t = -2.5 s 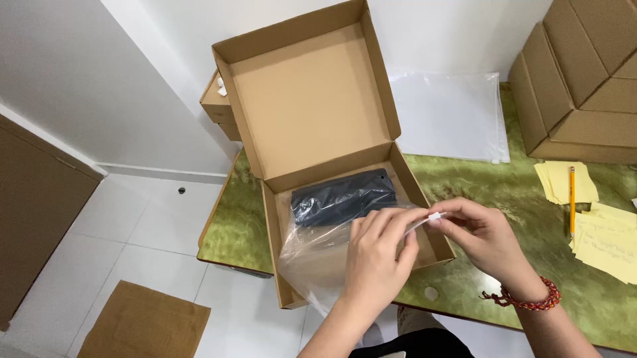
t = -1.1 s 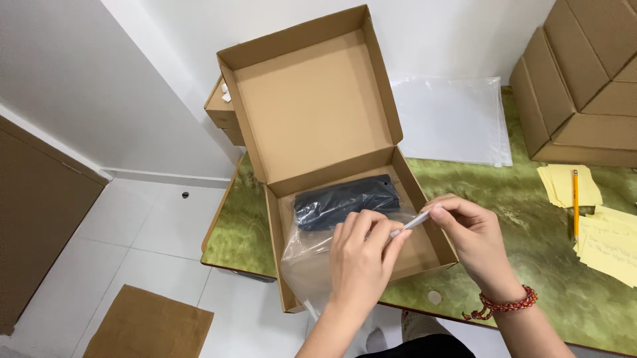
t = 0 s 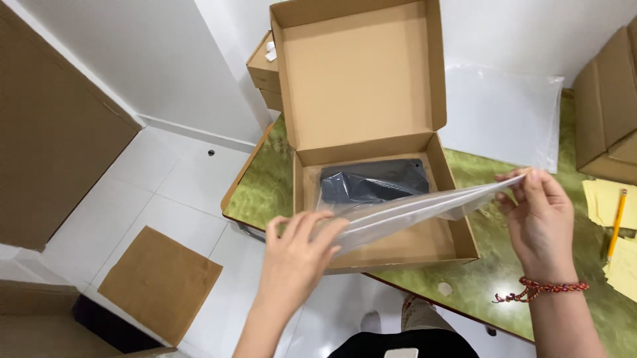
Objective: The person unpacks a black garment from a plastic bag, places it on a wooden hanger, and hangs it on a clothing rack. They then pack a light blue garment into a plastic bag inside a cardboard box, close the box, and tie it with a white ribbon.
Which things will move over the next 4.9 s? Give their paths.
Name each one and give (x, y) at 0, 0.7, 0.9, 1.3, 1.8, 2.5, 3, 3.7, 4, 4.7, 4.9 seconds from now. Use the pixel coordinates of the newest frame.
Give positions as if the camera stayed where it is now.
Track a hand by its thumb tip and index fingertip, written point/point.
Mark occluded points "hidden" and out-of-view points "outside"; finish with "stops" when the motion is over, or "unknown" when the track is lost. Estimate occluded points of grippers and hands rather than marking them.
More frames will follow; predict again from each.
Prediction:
clear plastic zip bag: (393, 211) (422, 211) (424, 213) (425, 215) (448, 216) (435, 261) (438, 222) (466, 201) (465, 205) (356, 199) (368, 210)
black drawstring shorts: (374, 183) (374, 183) (374, 183) (374, 183) (374, 183) (374, 183) (374, 171) (387, 189) (398, 195) (509, 183) (560, 187)
left hand: (334, 247)/(344, 223) (411, 243)/(430, 233) (414, 251)/(437, 237) (427, 257)/(409, 265) (410, 244)/(450, 216) (408, 236)/(431, 210) (353, 200)/(367, 191) (345, 170)/(336, 172) (325, 176)/(322, 180) (247, 191)/(245, 195) (280, 193)/(248, 186)
right hand: (526, 172)/(515, 178) (552, 187)/(538, 187) (554, 188)/(538, 189) (559, 188)/(548, 188) (434, 241)/(430, 235) (396, 187)/(387, 200) (379, 162)/(386, 173) (384, 168)/(392, 145) (396, 175)/(408, 142) (516, 172)/(553, 152) (572, 182)/(614, 172)

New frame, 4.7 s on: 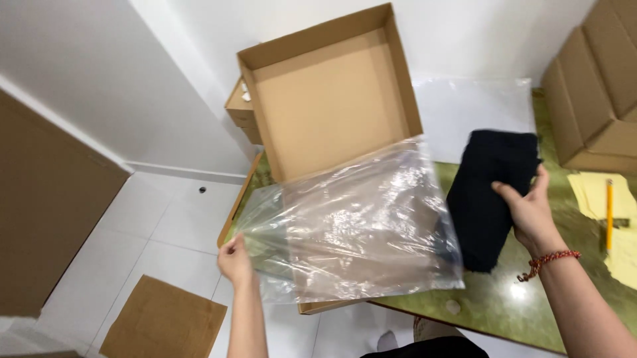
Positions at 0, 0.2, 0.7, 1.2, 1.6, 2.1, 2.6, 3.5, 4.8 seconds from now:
clear plastic zip bag: (348, 227) (361, 237) (371, 223) hidden hidden hidden hidden hidden hidden
black drawstring shorts: (490, 197) (539, 196) outside outside hidden hidden hidden hidden hidden
left hand: (239, 234)/(238, 239) (272, 232)/(239, 229) (457, 223)/(433, 176) outside outside outside outside unknown
right hand: (495, 184)/(527, 160) (549, 187)/(585, 173) outside outside outside outside unknown

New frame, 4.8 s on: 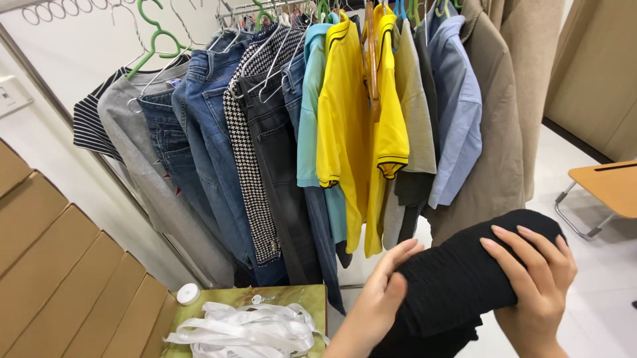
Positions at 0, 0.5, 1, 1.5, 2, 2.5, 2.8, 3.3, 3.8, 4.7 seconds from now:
black drawstring shorts: (463, 283) (454, 272) (443, 272) (424, 250) (431, 238) (472, 251) (456, 258) (454, 274) (481, 278) (451, 241)
left hand: (399, 277)/(413, 241) (410, 312)/(441, 290) (406, 258)/(416, 256) (425, 240)/(430, 232) (400, 210)/(436, 200) (435, 247)/(447, 203) (432, 224)/(435, 202) (459, 222)/(458, 221) (434, 219)/(433, 222) (388, 206)/(381, 202)
right hand: (511, 261)/(487, 242) (443, 304)/(448, 249) (440, 304)/(411, 276) (470, 294)/(435, 241) (433, 308)/(426, 249) (486, 269)/(510, 218) (500, 268)/(496, 203) (491, 265)/(496, 200) (520, 221)/(531, 222) (507, 205)/(528, 196)

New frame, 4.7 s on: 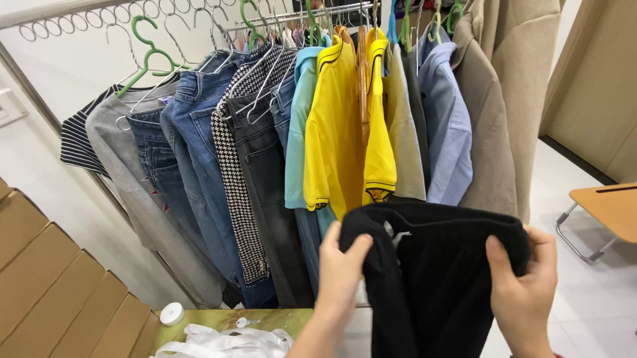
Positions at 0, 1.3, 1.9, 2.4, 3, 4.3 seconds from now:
black drawstring shorts: (433, 278) (342, 204) (365, 217) (406, 298) (399, 355) (371, 331)
wooden hanger: (362, 80) (357, 64) (399, 82) (488, 186) (489, 243) (616, 268)
left hand: (368, 237)/(361, 232) (337, 186)/(337, 183) (358, 188)/(365, 178) (389, 259)/(403, 236) (394, 280)/(386, 284) (369, 251)/(365, 258)
right hand: (493, 241)/(516, 232) (355, 110)/(355, 103) (402, 171)/(407, 186) (478, 285)/(454, 279) (511, 247)/(494, 235) outside/(596, 272)

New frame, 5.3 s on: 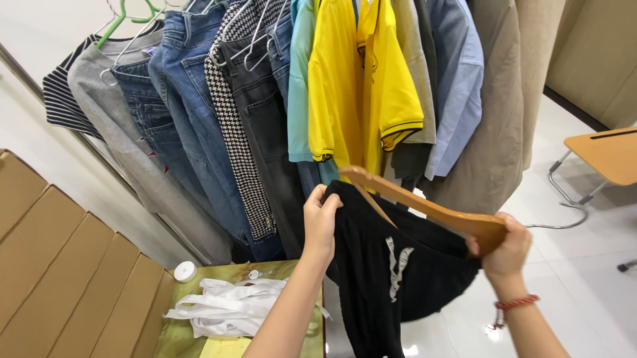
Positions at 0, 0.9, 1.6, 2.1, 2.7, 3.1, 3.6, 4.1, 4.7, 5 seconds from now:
black drawstring shorts: (393, 268) (446, 307) (447, 315) (447, 314) (429, 285) (425, 242) (382, 162) (362, 127) (363, 148) (363, 154)
wooden hanger: (478, 231) (525, 260) (462, 235) (438, 222) (426, 183) (407, 106) (372, 4) outside outside outside
left hand: (338, 202)/(331, 205) (336, 227)/(325, 227) (374, 234)/(380, 224) (391, 229)/(386, 218) (391, 196)/(389, 180) (357, 170)/(346, 138) (319, 164)/(315, 139) (310, 152)/(309, 132) (324, 158)/(325, 140) (330, 219)/(325, 198)
right hand: (506, 220)/(490, 234) (537, 241)/(538, 282) (456, 231)/(449, 225) (467, 245)/(452, 223) (516, 310)/(476, 253) (491, 227)/(470, 166) (376, 77)/(384, 39) (348, 24)/outside (349, 49)/(366, 13) (357, 127)/(365, 94)

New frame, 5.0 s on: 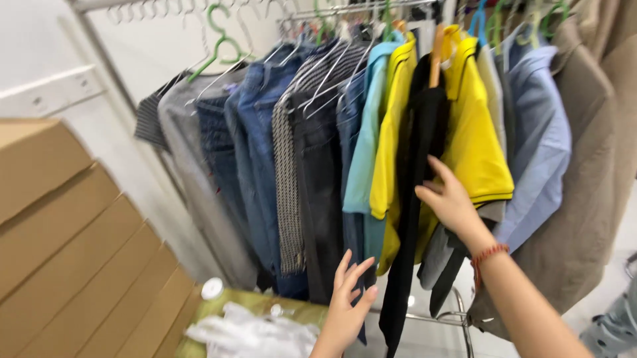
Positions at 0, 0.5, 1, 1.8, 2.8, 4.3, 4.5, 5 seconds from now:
left hand: (375, 288)/(372, 262) outside outside unknown
right hand: (417, 190)/(430, 157) outside outside outside outside outside outside outside

